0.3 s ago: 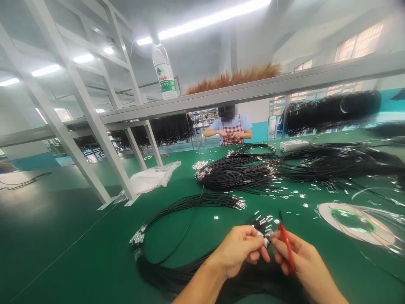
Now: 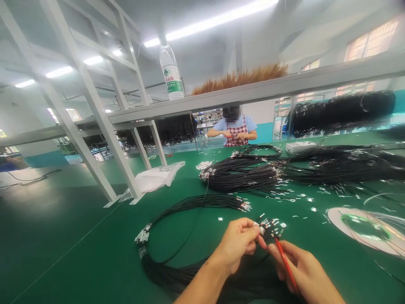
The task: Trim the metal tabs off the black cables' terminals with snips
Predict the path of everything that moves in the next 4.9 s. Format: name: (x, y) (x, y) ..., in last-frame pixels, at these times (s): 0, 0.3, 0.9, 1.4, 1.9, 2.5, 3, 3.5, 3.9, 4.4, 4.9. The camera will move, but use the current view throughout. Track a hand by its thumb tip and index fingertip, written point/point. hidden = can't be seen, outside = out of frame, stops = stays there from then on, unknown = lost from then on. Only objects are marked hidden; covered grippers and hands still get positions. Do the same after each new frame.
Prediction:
red-handled snips: (283, 258) (283, 264) (281, 259) (286, 263) (282, 261) (295, 245) (294, 244) (294, 242) (297, 239) (292, 240) (286, 249)
black cable with metal terminals: (264, 240) (264, 238) (264, 233) (268, 236) (263, 235) (272, 244) (274, 247) (274, 241) (281, 249) (271, 243) (274, 244)
left hand: (264, 226)/(260, 232) (262, 224)/(260, 231) (262, 225)/(260, 232) (264, 231)/(257, 243) (258, 234)/(253, 246) (278, 248)/(271, 253) (280, 251)/(274, 261) (272, 246)/(272, 253) (277, 253)/(278, 261) (272, 256)/(272, 237) (277, 244)/(271, 226)
right hand: (267, 247)/(273, 261) (263, 250)/(272, 269) (262, 253)/(270, 271) (267, 260)/(277, 272) (269, 256)/(284, 267) (276, 238)/(274, 242) (279, 238)/(277, 244) (277, 237)/(278, 244) (287, 232)/(291, 243) (274, 236)/(267, 241) (269, 241)/(269, 251)

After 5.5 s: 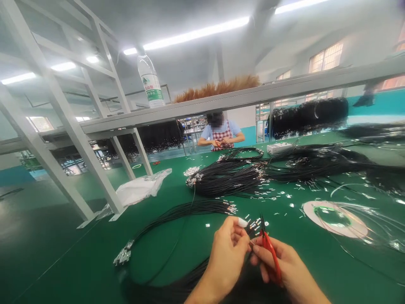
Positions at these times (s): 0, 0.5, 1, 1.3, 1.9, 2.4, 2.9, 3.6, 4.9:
red-handled snips: (269, 247) (268, 250) (264, 251) (263, 252) (270, 238) (269, 237) (269, 237) (270, 239) (292, 233)
black cable with metal terminals: (251, 245) (252, 242) (251, 242) (247, 240) (242, 237) (243, 238) (244, 238) (246, 240) hidden
left hand: (249, 237)/(248, 229) (247, 237)/(250, 231) (248, 238)/(252, 238) (243, 234)/(247, 233) (237, 231)/(241, 228) (237, 232)/(241, 227) (240, 232)/(244, 230) (241, 235)/(247, 236) (227, 259)/(233, 249)
right hand: (252, 241)/(252, 248) (251, 242)/(250, 247) (247, 243)/(251, 253) (249, 245)/(255, 254) (276, 240)/(278, 249) (276, 237)/(278, 246) (276, 237)/(277, 247) (285, 245)/(281, 254) (276, 222)/(279, 230)

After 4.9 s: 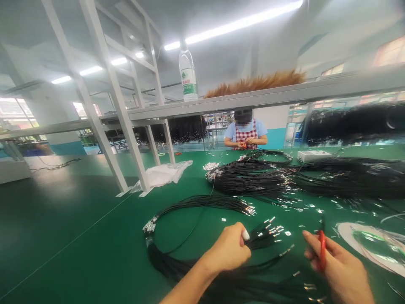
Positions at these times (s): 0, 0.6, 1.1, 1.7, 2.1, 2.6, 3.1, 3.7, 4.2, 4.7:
red-handled snips: (322, 246) (314, 244) (313, 244) (312, 248) (320, 243) (310, 247) (291, 255) (287, 258) (289, 261) (292, 263)
black cable with metal terminals: (251, 241) (281, 238) (283, 242) (286, 250) (280, 235) (282, 242) (266, 225) (268, 227) (265, 230) (270, 236)
left hand: (243, 251)/(250, 244) (277, 242)/(278, 255) (283, 243)/(285, 258) (287, 250)/(287, 263) (278, 241)/(278, 245) (284, 245)/(283, 250) (267, 224)/(265, 221) (271, 226)/(269, 226) (269, 232)/(262, 235) (269, 239)/(266, 245)
right hand: (303, 230)/(304, 239) (290, 232)/(285, 235) (289, 233)/(286, 238) (289, 242)/(288, 253) (297, 230)/(293, 235) (288, 238)/(285, 242) (274, 244)/(280, 268) (269, 249)/(276, 269) unknown

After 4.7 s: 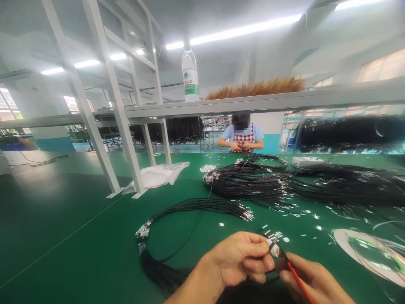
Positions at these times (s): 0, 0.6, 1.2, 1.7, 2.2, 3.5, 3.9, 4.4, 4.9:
red-handled snips: (295, 274) (309, 254) (310, 259) (312, 260) (312, 257) (295, 258) (293, 262) stops
black cable with metal terminals: (273, 245) (282, 252) (284, 255) (285, 261) (279, 250) (273, 253) (277, 249) stops
left hand: (273, 249)/(269, 254) (287, 256)/(277, 257) (291, 257)/(281, 260) (290, 260)/(282, 270) (271, 250)/(280, 260) (275, 255)/(272, 240) (276, 249)/(269, 233) (274, 247)/(266, 228) (275, 246)/(267, 227)
right hand: (275, 270)/(283, 285) (290, 249)/(285, 250) (288, 250)/(287, 253) (289, 253)/(286, 257) (293, 242)/(290, 258) (276, 249)/(276, 262) (271, 255)/(275, 273) stops

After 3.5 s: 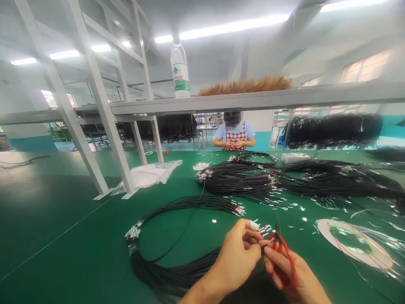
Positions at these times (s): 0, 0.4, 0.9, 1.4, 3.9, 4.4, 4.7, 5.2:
red-handled snips: (282, 250) (280, 254) (279, 254) (279, 255) (295, 267) (305, 269) (311, 271) (287, 258)
black cable with metal terminals: hidden hidden hidden hidden hidden (269, 256) (268, 254) (261, 245)
left hand: (264, 248)/(262, 234) (265, 242)/(259, 227) (263, 240)/(256, 223) (264, 239)/(256, 222) (261, 249)/(260, 233) (263, 257)/(263, 252) (263, 260)/(267, 260) (260, 250)/(265, 253)
right hand: (265, 243)/(265, 255) (260, 249)/(263, 265) (261, 248)/(264, 265) (261, 248)/(263, 265) (319, 280)/(312, 286) unknown

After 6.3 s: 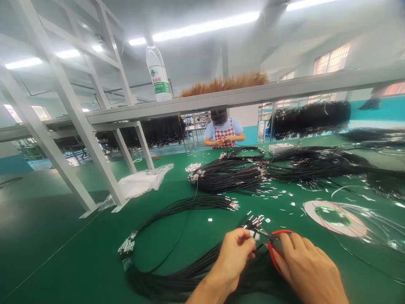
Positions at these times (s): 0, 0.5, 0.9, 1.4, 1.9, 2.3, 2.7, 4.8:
left hand: (262, 241)/(260, 243) (262, 242)/(259, 245) (257, 244)/(259, 244) (257, 245)/(258, 245) (257, 244)/(258, 244) (257, 242)/(257, 242) (257, 243)/(258, 243) (221, 253)/(227, 252)

